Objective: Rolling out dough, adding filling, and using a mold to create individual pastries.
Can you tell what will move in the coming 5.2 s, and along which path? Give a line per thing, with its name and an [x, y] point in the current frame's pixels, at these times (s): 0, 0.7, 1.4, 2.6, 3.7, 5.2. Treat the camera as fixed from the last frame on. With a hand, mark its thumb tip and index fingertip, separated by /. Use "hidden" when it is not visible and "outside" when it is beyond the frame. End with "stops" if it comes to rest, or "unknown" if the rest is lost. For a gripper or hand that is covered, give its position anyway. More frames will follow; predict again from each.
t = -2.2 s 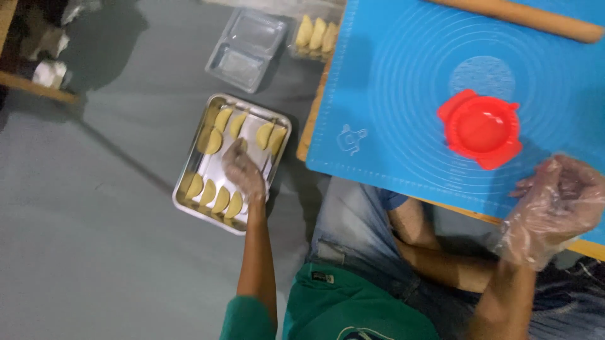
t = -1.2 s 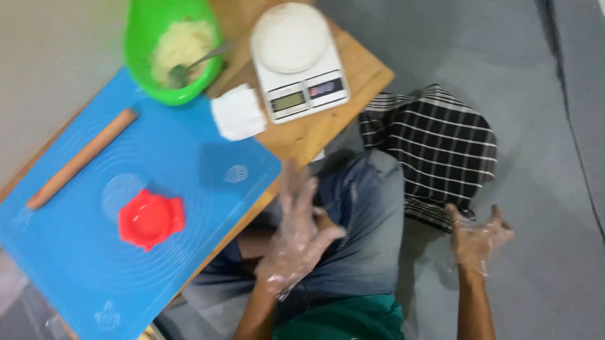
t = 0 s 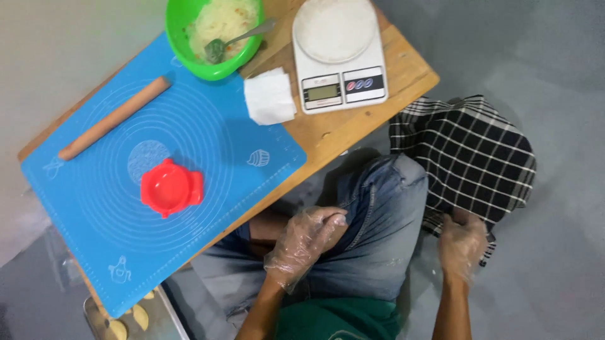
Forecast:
black and white checkered cloth: [473, 165] [456, 165] [456, 165] [459, 161] [489, 131] [478, 129]
left hand: [340, 224]/[341, 217] [324, 243]/[328, 236] [310, 243]/[314, 234] [442, 225]/[441, 206] [432, 102]/[433, 114] [443, 170]/[443, 160]
right hand: [448, 218]/[457, 214] [339, 105]/[329, 87] [344, 100]/[333, 90] [490, 233]/[494, 232] [569, 156]/[578, 163] [463, 166]/[462, 157]

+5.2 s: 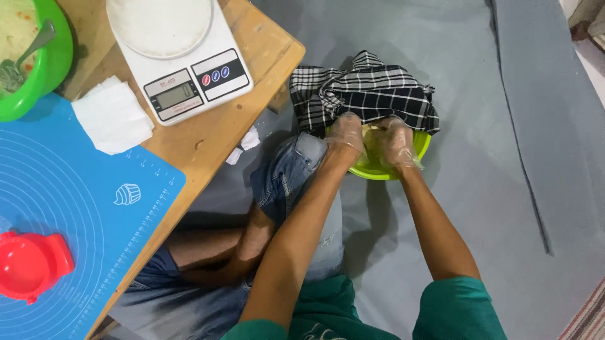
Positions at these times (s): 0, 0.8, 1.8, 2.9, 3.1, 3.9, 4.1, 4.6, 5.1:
black and white checkered cloth: [369, 93] [369, 93] [369, 93] [369, 93] [369, 93] [377, 93] [379, 92] [382, 95] [377, 92]
large lump of yellow dough: [372, 135] [378, 138] [382, 148] [376, 143] [376, 142] [378, 132] [378, 132] [380, 133] [372, 126]
left hand: [357, 139]/[355, 129] [373, 134]/[370, 142] [373, 125]/[380, 132] [376, 116]/[375, 125] [370, 117]/[378, 130] [371, 105]/[368, 93] [369, 101]/[364, 91] [368, 103]/[366, 94] [360, 119]/[363, 115]
right hand: [372, 132]/[369, 122] [377, 126]/[377, 126] [389, 138]/[379, 133] [378, 133]/[380, 131] [378, 134]/[376, 135] [357, 152]/[358, 148] [359, 149]/[361, 142] [360, 158]/[361, 145] [383, 129]/[387, 130]

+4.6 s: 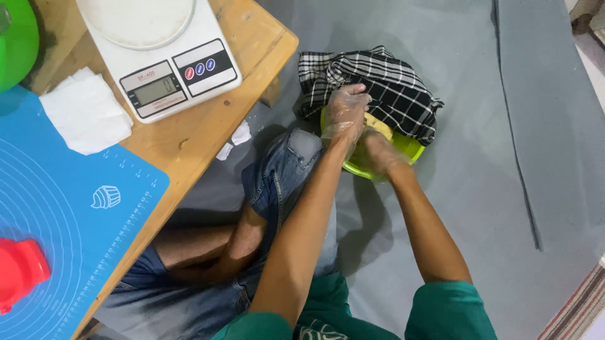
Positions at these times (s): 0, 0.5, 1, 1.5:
left hand: [367, 99]/[364, 88] [358, 114]/[360, 110] [366, 110]/[367, 118] [376, 112]/[378, 119]
right hand: [357, 154]/[358, 140] [381, 125]/[385, 125] [375, 127]/[379, 127] [405, 127]/[407, 124]

